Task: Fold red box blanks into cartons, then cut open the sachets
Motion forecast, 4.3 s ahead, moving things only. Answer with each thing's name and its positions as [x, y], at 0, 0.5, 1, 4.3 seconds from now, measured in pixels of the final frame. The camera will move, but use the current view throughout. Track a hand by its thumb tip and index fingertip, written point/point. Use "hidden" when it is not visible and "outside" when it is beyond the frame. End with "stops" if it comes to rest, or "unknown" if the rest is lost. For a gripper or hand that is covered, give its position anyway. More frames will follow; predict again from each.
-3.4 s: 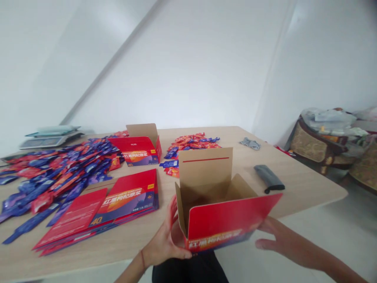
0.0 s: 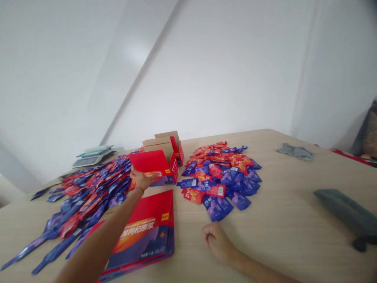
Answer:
right hand: [207, 246]/[208, 250] [208, 247]/[208, 252] [208, 246]/[208, 251] [163, 148]/[168, 147]

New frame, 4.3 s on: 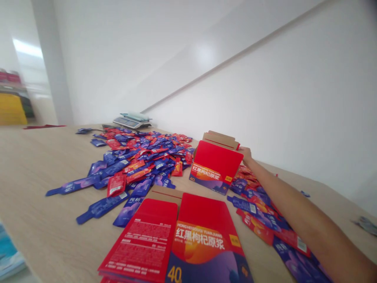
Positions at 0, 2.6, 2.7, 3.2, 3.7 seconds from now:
right hand: [231, 149]/[233, 150] outside/[253, 267] outside/[262, 274] outside outside

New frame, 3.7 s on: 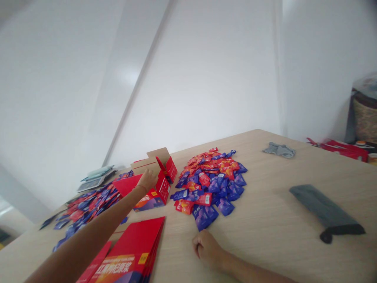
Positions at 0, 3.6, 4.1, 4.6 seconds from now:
right hand: [198, 255]/[200, 258] [202, 252]/[200, 257] [251, 254]/[237, 240] [261, 256]/[255, 233]

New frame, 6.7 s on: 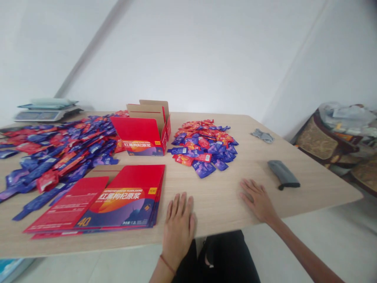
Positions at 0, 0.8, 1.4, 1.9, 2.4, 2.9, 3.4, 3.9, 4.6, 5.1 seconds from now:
stack of flat red box blanks: [106, 200] [106, 200] [106, 200] [104, 203] [95, 200] [85, 199] [91, 197] stops
left hand: [190, 215]/[193, 198] [191, 217]/[194, 199] [177, 201]/[187, 191] [155, 198]/[164, 186] [147, 198]/[156, 187] [138, 197]/[147, 188] [170, 204]/[175, 190] [179, 208]/[180, 192] stops

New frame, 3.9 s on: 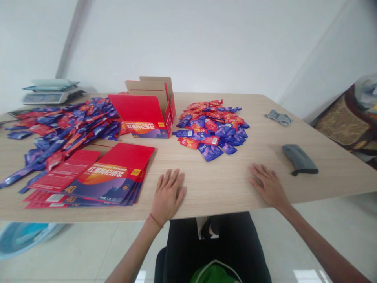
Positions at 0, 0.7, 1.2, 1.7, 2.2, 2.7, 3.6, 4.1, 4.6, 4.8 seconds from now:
left hand: [184, 189]/[185, 174] [184, 189]/[185, 174] [183, 188]/[185, 174] [184, 188]/[185, 174] [184, 188]/[185, 174] [184, 188]/[185, 174] [183, 188]/[185, 174] [183, 188]/[185, 174] [186, 163]/[190, 155] [196, 146]/[197, 141]

